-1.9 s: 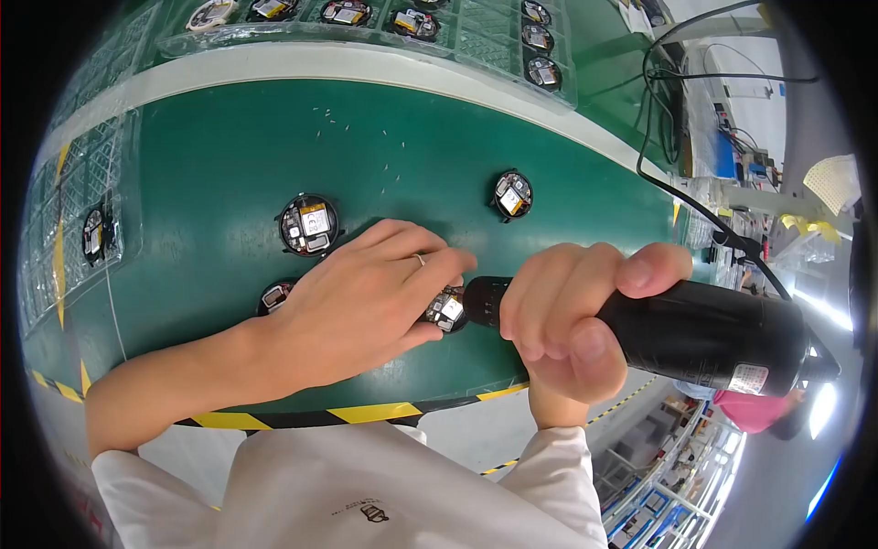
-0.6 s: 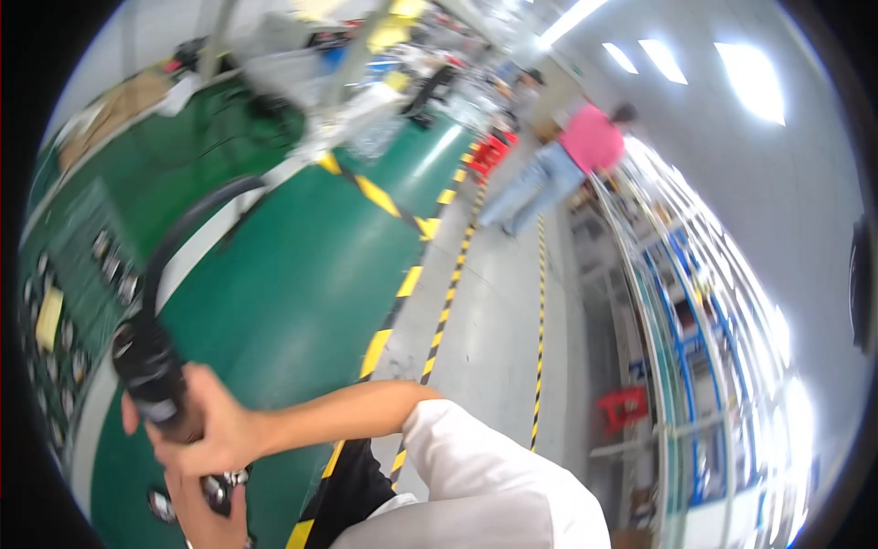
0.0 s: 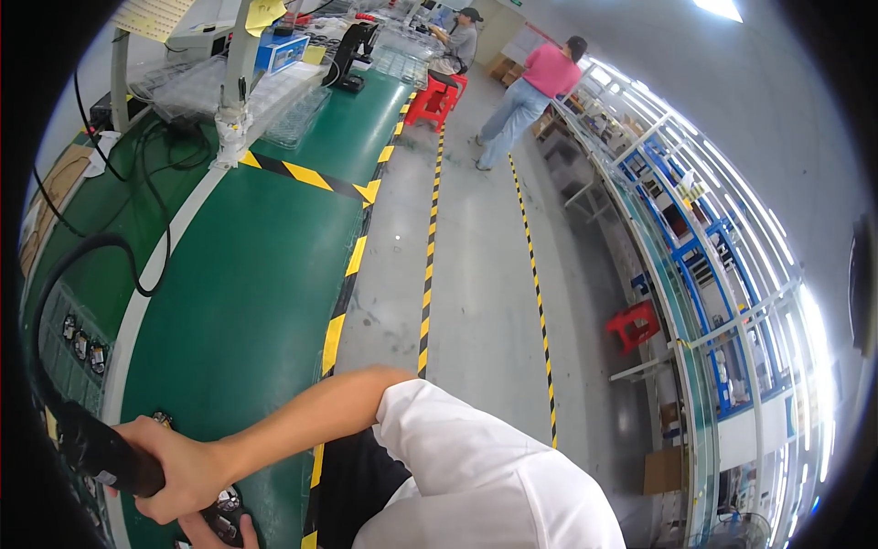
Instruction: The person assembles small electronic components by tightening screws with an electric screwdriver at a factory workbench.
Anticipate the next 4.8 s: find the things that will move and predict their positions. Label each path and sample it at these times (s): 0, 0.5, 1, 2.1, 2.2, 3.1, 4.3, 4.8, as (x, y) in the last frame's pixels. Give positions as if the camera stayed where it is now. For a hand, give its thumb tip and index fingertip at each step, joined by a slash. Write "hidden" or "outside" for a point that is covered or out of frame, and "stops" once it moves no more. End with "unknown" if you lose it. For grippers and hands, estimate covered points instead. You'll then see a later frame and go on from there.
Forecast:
black electric screwdriver: (110, 456) (104, 457) (105, 419) (149, 481) (151, 476) (155, 481) (154, 492) (158, 499)
left hand: (238, 516)/(184, 488) (238, 518)/(188, 489) (239, 518)/(184, 478) (254, 509)/(216, 491) (255, 508)/(216, 490) (254, 511)/(217, 494) (252, 515)/(221, 495) (247, 514)/(235, 500)
right hand: (154, 504)/(121, 479) (152, 505)/(118, 478) (128, 459)/(108, 427) (182, 507)/(137, 475) (186, 502)/(139, 474) (191, 511)/(154, 477) (210, 531)/(166, 511) (203, 524)/(162, 508)

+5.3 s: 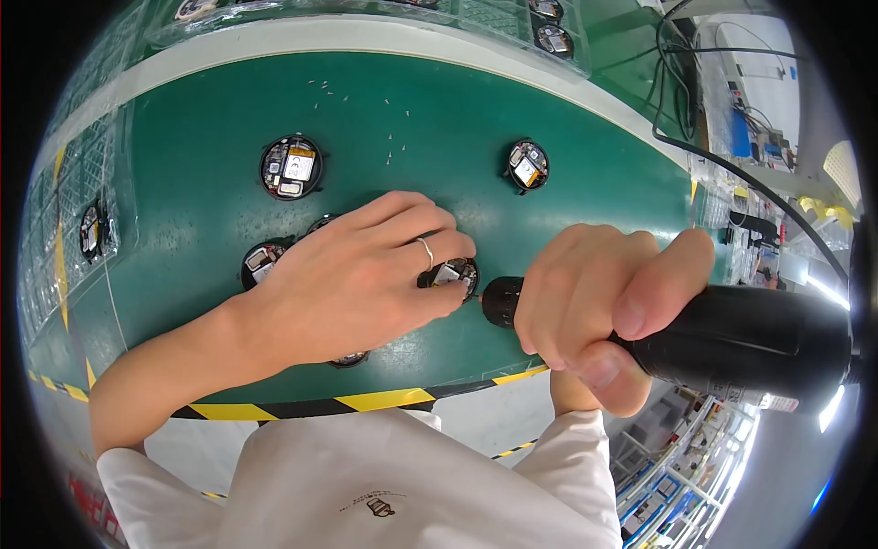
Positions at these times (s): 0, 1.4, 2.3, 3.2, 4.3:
black electric screwdriver: (679, 329) (663, 331) (681, 287) (710, 274) (679, 265)
round open smartwatch case: (451, 277) (452, 277) (450, 277) (443, 295) (441, 293)
left hand: (428, 301)/(445, 291) (430, 299)/(437, 290) (426, 243)/(440, 224) (425, 330)/(445, 282) (425, 330)/(426, 284)
right hand: (556, 365)/(637, 295) (561, 371)/(637, 316) (707, 307)/(758, 218) (693, 273)/(718, 188) (676, 264)/(690, 168)

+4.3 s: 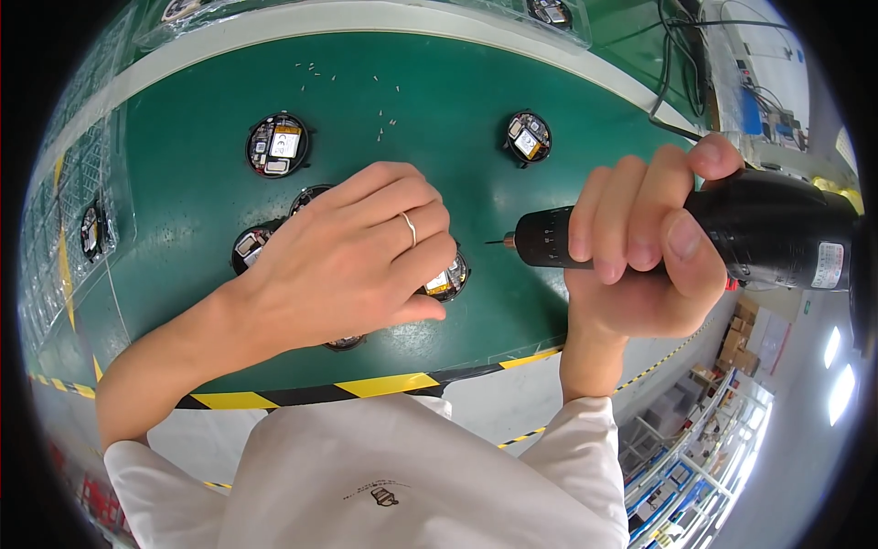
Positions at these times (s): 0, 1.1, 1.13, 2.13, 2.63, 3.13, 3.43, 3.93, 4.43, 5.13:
black electric screwdriver: (693, 236) (754, 238) (750, 236) (687, 267) (678, 266) (662, 281) (651, 291) (664, 268) (672, 272) (673, 254)
round open smartwatch case: (440, 273) (566, 76) stops
round open smartwatch case: (378, 268) (378, 268) (378, 268) (437, 246) (435, 249) (431, 249) (432, 252) (432, 252) (424, 251) (416, 249)
left hand: (425, 312)/(423, 264) (439, 250)/(456, 196) (406, 274)/(418, 219) (398, 291)/(452, 274) (403, 289)/(452, 273) (399, 291)/(448, 271) (402, 293)/(447, 272) (400, 290)/(444, 270) (415, 287)/(412, 276) (408, 243)/(431, 187)
right hand: (690, 235)/(700, 127) (765, 224)/(775, 176) (763, 221)/(773, 169) (665, 291)/(722, 219) (662, 292)/(718, 199) (637, 297)/(709, 199) (591, 307)/(714, 234) (680, 284)/(730, 218) (714, 306)/(776, 186) (711, 263)/(758, 165)

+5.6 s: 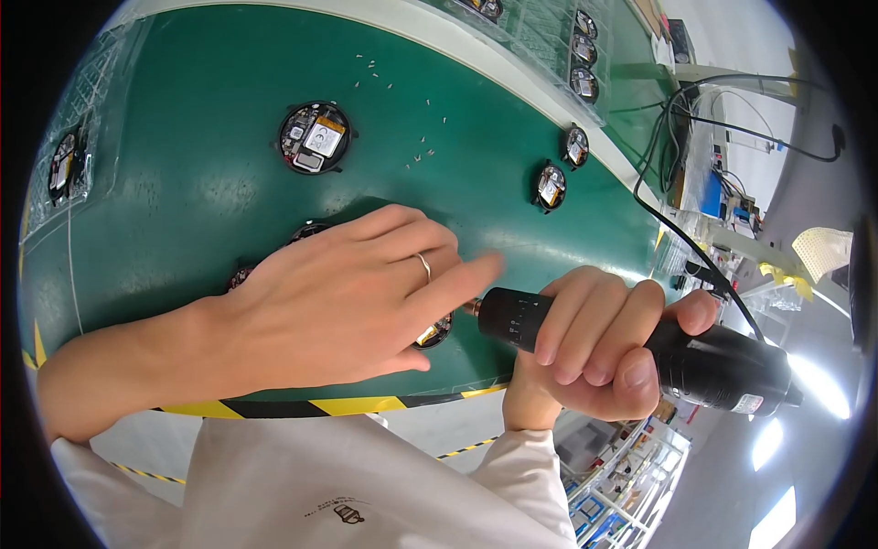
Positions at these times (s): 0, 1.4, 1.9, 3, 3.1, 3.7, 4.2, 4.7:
black electric screwdriver: (645, 349) (624, 359) (626, 356) (611, 372) (613, 371) (631, 360) (665, 335) (673, 338)
left hand: (413, 343)/(487, 270) (397, 343)/(453, 288) (399, 342)/(449, 291) (398, 337)/(450, 290) (399, 338)/(450, 291) (404, 334)/(431, 307) (415, 318)/(442, 278) (392, 348)/(426, 314)
right hand: (640, 369)/(709, 297) (608, 396)/(689, 336) (613, 397)/(689, 336) (584, 413)/(650, 376) (588, 408)/(653, 371) (665, 397)/(724, 346) (681, 344)/(727, 284) (651, 333)/(697, 279)

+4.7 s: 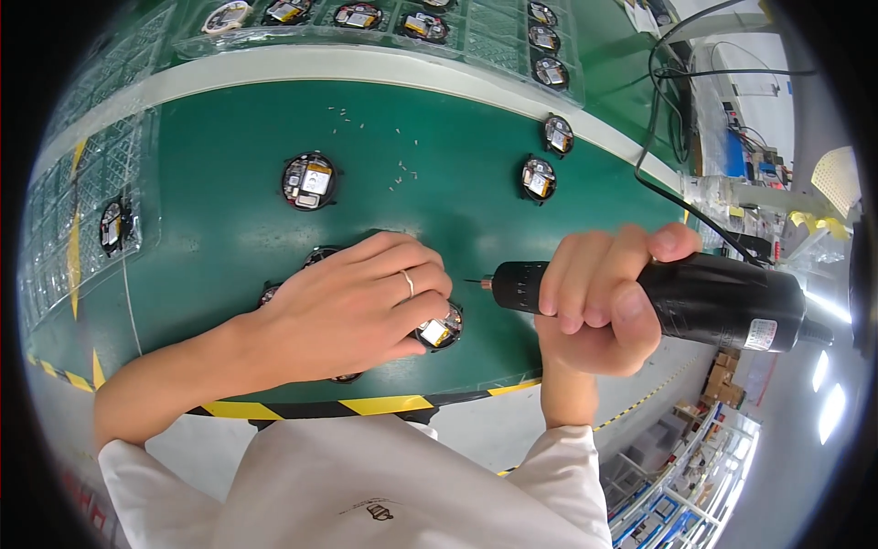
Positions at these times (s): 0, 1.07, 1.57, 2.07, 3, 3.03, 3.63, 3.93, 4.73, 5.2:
black electric screwdriver: (654, 296) (603, 334) (588, 356) (590, 343) (700, 311) (699, 310) (657, 332) (629, 334) (602, 338) (590, 336)
round open smartwatch case: (436, 324) hidden hidden hidden (516, 190) stops
round open smartwatch case: (324, 261) (324, 261) (324, 261) (324, 261) (339, 276) (359, 274) (455, 309) stops
left hand: (410, 349)/(434, 314) (391, 336)/(414, 304) (377, 337)/(407, 303) (393, 335)/(419, 297) (356, 375)/(358, 331) (361, 381)/(362, 341) (445, 334)/(478, 260) (445, 334)/(486, 260) (444, 338)/(476, 280) (439, 337)/(472, 282)
right hand: (625, 295)/(672, 228) (545, 364)/(604, 297) (538, 377)/(597, 323) (542, 368)/(605, 307) (671, 313)/(712, 251) (669, 315)/(709, 251) (617, 355)/(682, 290) (572, 355)/(630, 303) (556, 355)/(619, 307) (547, 360)/(621, 296)

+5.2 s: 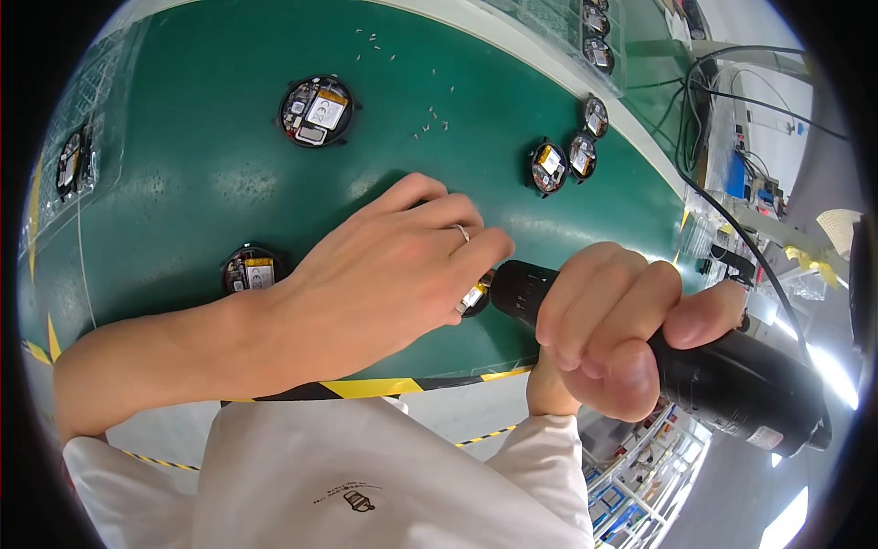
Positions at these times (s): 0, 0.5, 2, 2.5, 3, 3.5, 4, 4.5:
black electric screwdriver: (667, 355) (657, 345) (652, 344) (657, 331) (680, 326) (701, 333) (680, 337) (676, 338)
left hand: (440, 316)/(490, 260) (437, 313)/(489, 261) (439, 310)/(492, 254) (436, 308)/(487, 259) (454, 304)/(480, 272) (446, 315)/(482, 264) (438, 316)/(470, 271) (434, 316)/(469, 271)
right hand: (609, 374)/(708, 320) (646, 363)/(718, 320) (632, 372)/(751, 307) (647, 352)/(707, 304) (713, 347)/(790, 275) (664, 342)/(745, 273) (629, 349)/(721, 284) (652, 367)/(734, 308)

